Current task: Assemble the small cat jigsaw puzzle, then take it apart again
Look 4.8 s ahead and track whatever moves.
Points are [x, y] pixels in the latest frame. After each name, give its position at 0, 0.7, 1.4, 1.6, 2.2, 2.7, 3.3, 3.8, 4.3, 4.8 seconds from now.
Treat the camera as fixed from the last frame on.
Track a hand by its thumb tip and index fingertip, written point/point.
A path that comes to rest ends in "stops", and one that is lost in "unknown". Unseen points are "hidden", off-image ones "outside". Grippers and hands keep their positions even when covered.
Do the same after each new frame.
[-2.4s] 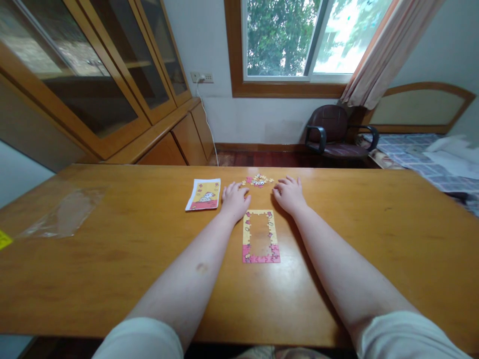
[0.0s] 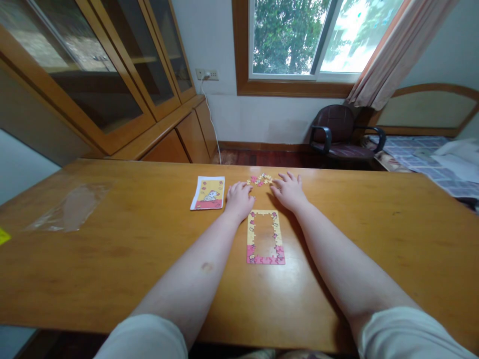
left hand: [250, 196]/[252, 189] [252, 196]/[254, 194] [240, 192]/[244, 186] stops
right hand: [271, 187]/[272, 182] [257, 192]/[259, 182] [273, 190]/[275, 195] [280, 182]/[277, 183] [262, 175]/[262, 175] [272, 184]/[274, 184] [264, 179]/[264, 176] [280, 176]/[283, 176] [295, 183]/[294, 183] [262, 198]/[262, 197]

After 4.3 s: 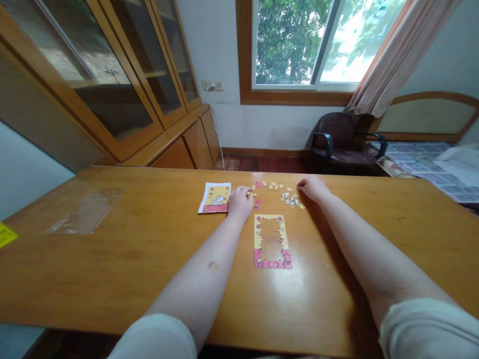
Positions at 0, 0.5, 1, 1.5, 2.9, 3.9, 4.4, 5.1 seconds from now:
left hand: [248, 196]/[253, 191] [247, 195]/[252, 191] [246, 194]/[251, 189] [245, 193]/[250, 188] [244, 209]/[252, 208] [246, 208]/[246, 205] [246, 208]/[246, 208] [256, 216]/[252, 213]
right hand: [299, 188]/[298, 188] [267, 203]/[267, 202] [256, 193]/[257, 180] [266, 206]/[262, 197] [272, 211]/[268, 204] [270, 217]/[270, 213] [266, 224]/[263, 221] [273, 214]/[274, 220]

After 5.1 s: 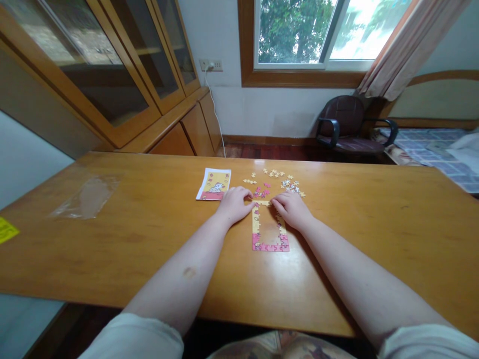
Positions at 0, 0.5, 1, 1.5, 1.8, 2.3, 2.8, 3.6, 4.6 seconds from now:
pink patterned puzzle piece: [257, 194] [257, 194] [251, 196] [248, 195] [247, 195] [248, 197] [255, 197] [262, 229] [263, 230]
left hand: [255, 203]/[251, 201] [255, 204]/[252, 199] [251, 198]/[251, 195] [248, 197]/[249, 194] [249, 199]/[248, 193] [247, 198]/[247, 196] [253, 198]/[253, 199] [253, 203]/[253, 203] [257, 214]/[255, 211]
right hand: [272, 201]/[274, 208] [271, 201]/[272, 207] [271, 201]/[269, 202] [271, 201]/[269, 202] [271, 201]/[269, 203] [271, 201]/[269, 203] [268, 204]/[267, 203] [265, 232]/[267, 226] [266, 231]/[267, 224]

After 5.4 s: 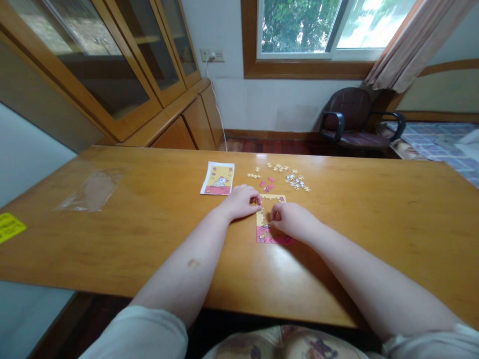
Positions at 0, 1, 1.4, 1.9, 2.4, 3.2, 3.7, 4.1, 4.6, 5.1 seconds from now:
left hand: [261, 208]/[258, 205] [262, 210]/[262, 200] [261, 216]/[263, 197] [260, 214]/[261, 195] [260, 205]/[260, 195] [264, 204]/[264, 190] [261, 197]/[260, 186] stops
right hand: [274, 223]/[272, 223] [269, 249]/[272, 209] [274, 243]/[276, 206] [272, 240]/[275, 204] [267, 229]/[273, 198] [282, 189]/[279, 188] [290, 189]/[284, 188] [286, 188]/[284, 188] [287, 190]/[287, 191] [291, 186]/[288, 182]

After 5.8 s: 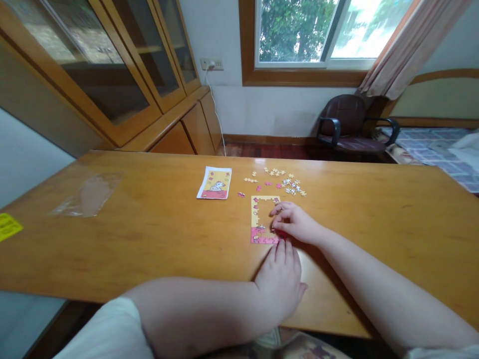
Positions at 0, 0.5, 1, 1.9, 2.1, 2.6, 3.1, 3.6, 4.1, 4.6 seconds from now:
left hand: [308, 287]/[300, 251] [305, 281]/[292, 245] [304, 278]/[289, 244] [304, 273]/[286, 239] [305, 274]/[287, 238] [305, 273]/[287, 238] [303, 265]/[288, 234] [308, 279]/[298, 272] [306, 282]/[297, 276] [305, 290]/[296, 281]
right hand: [274, 224]/[274, 229] [273, 226]/[273, 228] [273, 226]/[272, 226] [287, 209]/[278, 206] [285, 209]/[276, 205] [281, 211]/[275, 206] [284, 206]/[279, 201] [281, 204]/[280, 187] [268, 197]/[268, 188] [240, 194]/[246, 194]

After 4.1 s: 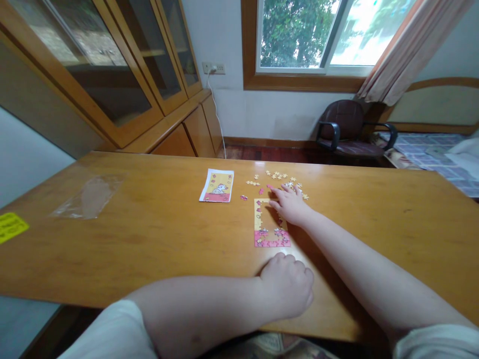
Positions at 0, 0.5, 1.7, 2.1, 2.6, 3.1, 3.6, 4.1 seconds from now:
pink and white puzzle piece: [244, 196] [244, 198] [268, 230] stops
left hand: [311, 288]/[301, 282] [310, 296]/[300, 286] [302, 277]/[294, 269] [298, 269]/[290, 263] [299, 264]/[288, 260] stops
right hand: [271, 201]/[270, 191] [242, 198]/[248, 197] [272, 229]/[270, 231] [272, 231]/[268, 233] [273, 233]/[267, 229] [273, 232]/[267, 229] [284, 228]/[284, 226] [282, 232]/[283, 231]

